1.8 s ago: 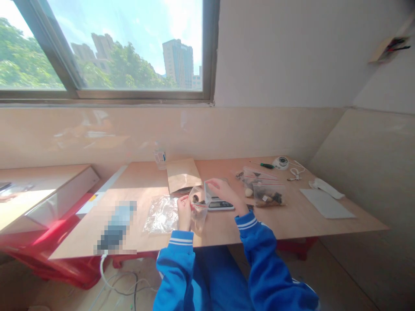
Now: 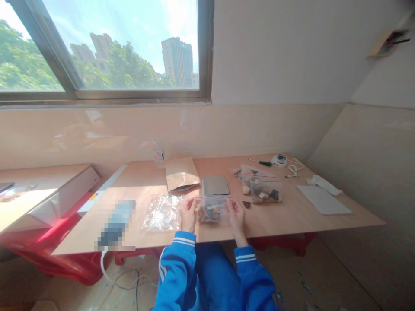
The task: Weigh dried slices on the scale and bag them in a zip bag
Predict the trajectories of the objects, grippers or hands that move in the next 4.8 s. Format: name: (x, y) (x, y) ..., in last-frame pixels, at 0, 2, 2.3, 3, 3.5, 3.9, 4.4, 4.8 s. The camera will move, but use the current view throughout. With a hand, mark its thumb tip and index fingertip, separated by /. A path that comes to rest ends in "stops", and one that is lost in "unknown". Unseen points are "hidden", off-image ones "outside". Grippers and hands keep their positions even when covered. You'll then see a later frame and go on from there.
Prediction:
left hand: (197, 199)/(197, 198) (200, 200)/(200, 200) (202, 201)/(201, 200) (203, 202)/(203, 203) (205, 202)/(204, 202) (203, 202)/(201, 201) (201, 200)/(199, 201) (196, 199)/(197, 201)
right hand: (229, 199)/(228, 200) (230, 201)/(228, 201) (226, 201)/(225, 201) (225, 203)/(223, 201) (226, 201)/(227, 197) (204, 201)/(206, 203) (204, 201)/(208, 202) (210, 201)/(212, 204)

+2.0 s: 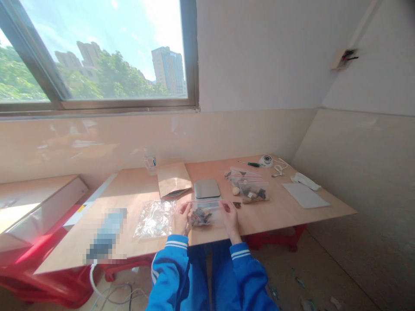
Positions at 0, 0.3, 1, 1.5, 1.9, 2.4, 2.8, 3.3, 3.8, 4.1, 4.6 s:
clear zip bag with red seal: (205, 213) (205, 216) (205, 217) (205, 216) (200, 217) (198, 214) (197, 215) (197, 214) (252, 186) (257, 199) (257, 199)
handful of mixed dried slices: (202, 217) (203, 220) (202, 220) (203, 219) (200, 219) (198, 216) (196, 217) (196, 217) (251, 190) (257, 201) (257, 201)
left hand: (191, 204)/(191, 204) (193, 205)/(193, 205) (194, 206)/(195, 207) (196, 206)/(196, 206) (194, 206)/(193, 205) (191, 204)/(191, 205) (187, 204)/(188, 206) (181, 203)/(185, 207) (181, 202)/(184, 206) (180, 204)/(182, 209) (185, 203)/(188, 211)
right hand: (220, 203)/(219, 204) (216, 204)/(215, 204) (215, 205)/(214, 204) (216, 203)/(218, 199) (195, 204)/(197, 206) (195, 204)/(199, 205) (200, 205)/(203, 207) (208, 204)/(206, 208) (264, 171)/(261, 174) (267, 188)/(272, 182) (241, 204)/(234, 198)

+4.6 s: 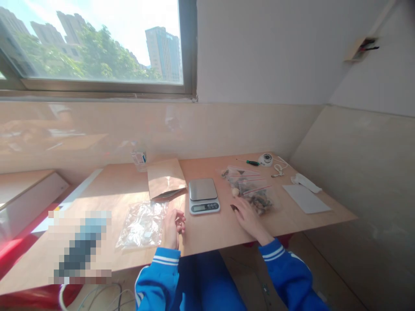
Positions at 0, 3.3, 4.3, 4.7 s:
dark brown dried slice: (233, 208) (200, 188) (200, 188) hidden
handful of dark and tan dried slices: hidden hidden (191, 199) (201, 189)
left hand: (178, 209)/(182, 216) (154, 193)/(155, 198) (159, 193)/(158, 197) (160, 193)/(159, 196)
right hand: (240, 208)/(233, 201) (163, 200)/(159, 198) (193, 198)/(190, 199) (207, 187)/(211, 182)

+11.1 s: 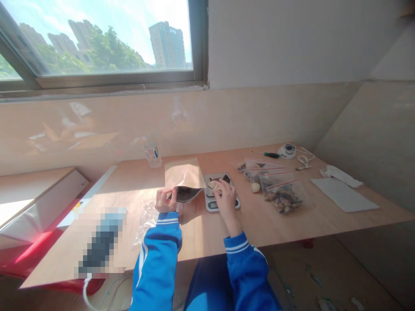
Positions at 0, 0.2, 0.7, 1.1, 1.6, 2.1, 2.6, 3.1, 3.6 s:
clear zip bag with red seal: hidden hidden hidden hidden hidden hidden (168, 216) (204, 211) (203, 208)
left hand: (174, 187)/(173, 191) (175, 187)/(173, 191) (175, 186)/(173, 191) (175, 186)/(173, 191) (167, 186)/(166, 186) (171, 195)/(170, 195) (180, 215)/(177, 226) (186, 212)/(189, 221) (197, 198)/(197, 209)
right hand: (216, 190)/(214, 185) (219, 201)/(213, 198) (201, 220)/(192, 219) (198, 223)/(189, 222) (197, 224)/(188, 222) (199, 222)/(190, 220) (200, 224)/(191, 223) (220, 211)/(222, 220) (226, 193)/(229, 188)

